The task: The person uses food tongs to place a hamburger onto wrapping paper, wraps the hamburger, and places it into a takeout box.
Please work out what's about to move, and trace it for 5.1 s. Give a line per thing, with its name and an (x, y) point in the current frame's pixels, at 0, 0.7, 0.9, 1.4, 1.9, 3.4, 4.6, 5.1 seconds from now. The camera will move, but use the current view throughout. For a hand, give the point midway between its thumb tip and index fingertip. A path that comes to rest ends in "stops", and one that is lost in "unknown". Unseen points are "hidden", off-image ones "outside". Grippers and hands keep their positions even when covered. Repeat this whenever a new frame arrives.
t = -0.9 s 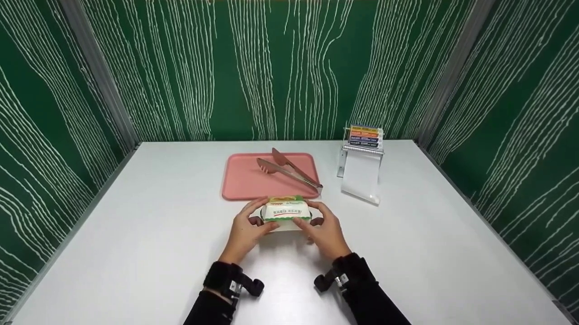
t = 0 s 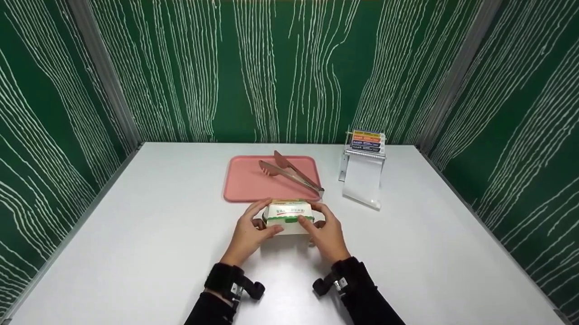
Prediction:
right hand: (314, 208) (310, 210) (309, 212) (311, 210) (310, 210) (309, 219) (311, 217) (311, 212)

